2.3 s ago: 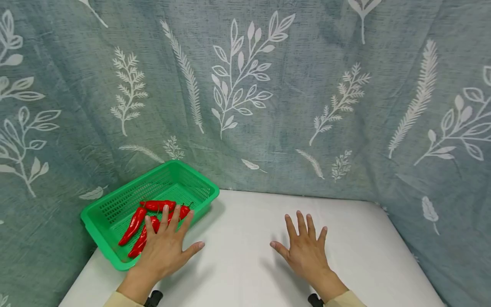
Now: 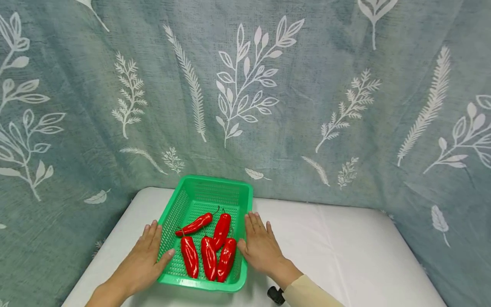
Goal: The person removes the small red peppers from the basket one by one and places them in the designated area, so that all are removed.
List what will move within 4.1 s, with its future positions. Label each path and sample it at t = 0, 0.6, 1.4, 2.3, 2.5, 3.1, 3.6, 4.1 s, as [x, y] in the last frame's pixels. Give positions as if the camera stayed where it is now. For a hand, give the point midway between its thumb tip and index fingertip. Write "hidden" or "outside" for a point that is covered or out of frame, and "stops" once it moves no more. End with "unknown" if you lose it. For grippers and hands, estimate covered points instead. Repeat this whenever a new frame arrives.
green plastic basket: [206, 232] [250, 238] stops
red pepper: [189, 256] [234, 264] stops
red pepper: [209, 258] [253, 264] [256, 263] stops
red pepper: [196, 225] [232, 231] stops
left hand: [176, 235] [220, 245] [221, 221] stops
right hand: [249, 224] [292, 229] [295, 229] [294, 227] [289, 225] [243, 230] [235, 239] [231, 248]

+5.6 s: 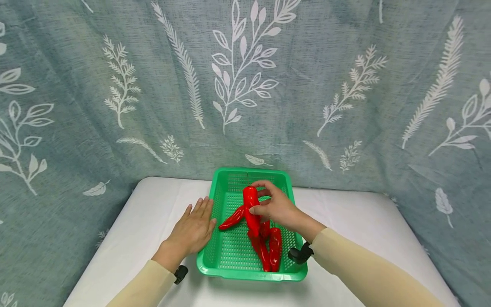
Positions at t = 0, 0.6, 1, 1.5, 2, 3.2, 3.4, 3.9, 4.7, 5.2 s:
red pepper: [252, 210] [277, 200] [303, 192] [313, 202] [311, 208] [307, 212] stops
right hand: [256, 196] [281, 186] [305, 179] [316, 189] [313, 196] [310, 202] [310, 202] [312, 202] [302, 187] [267, 203]

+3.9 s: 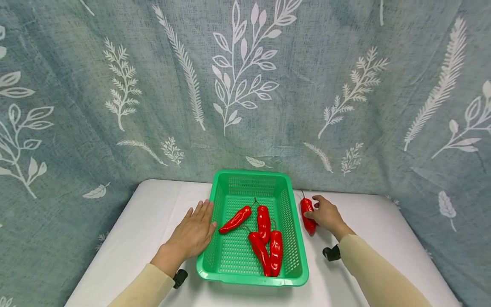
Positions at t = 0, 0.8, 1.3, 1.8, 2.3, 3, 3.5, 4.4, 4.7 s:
red pepper: [259, 252] [259, 252] [259, 252] [259, 252] [258, 254] [251, 254] [251, 255] [253, 226] [255, 221]
right hand: [313, 204] [303, 189] [268, 205] [256, 225] [252, 233] [244, 240] [243, 242] [252, 213] [255, 208]

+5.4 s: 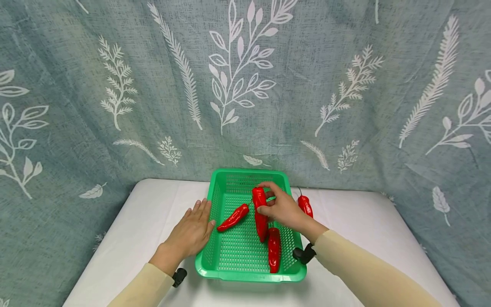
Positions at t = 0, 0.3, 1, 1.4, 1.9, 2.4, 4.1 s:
red pepper: [260, 210] [266, 205] [279, 203] [290, 200] [305, 195] [319, 201] [320, 213]
right hand: [262, 195] [268, 193] [282, 189] [292, 185] [308, 180] [320, 187] [322, 200]

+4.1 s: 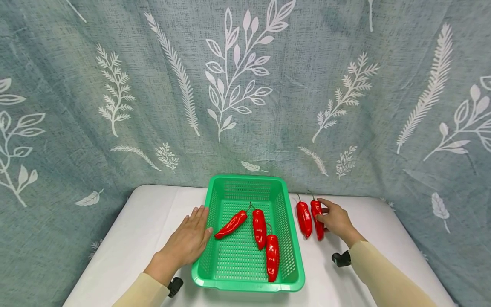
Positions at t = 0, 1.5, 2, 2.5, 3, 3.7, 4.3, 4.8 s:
right hand: [321, 206] [322, 210] [323, 207] [317, 200] [300, 193] [258, 202] [244, 212] [239, 213]

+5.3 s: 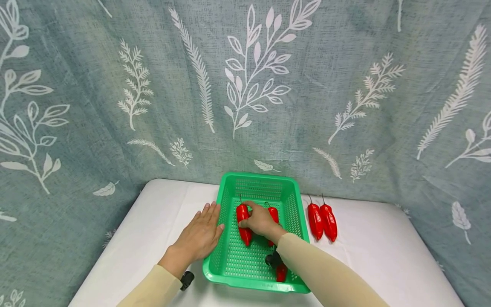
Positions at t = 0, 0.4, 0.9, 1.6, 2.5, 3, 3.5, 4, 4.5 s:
red pepper: [244, 224] [248, 219] [253, 215] [262, 211] [291, 205] [310, 203] [332, 205] [344, 212] [346, 217]
right hand: [246, 211] [249, 207] [255, 202] [264, 198] [294, 191] [313, 189] [334, 192] [345, 198] [349, 206]

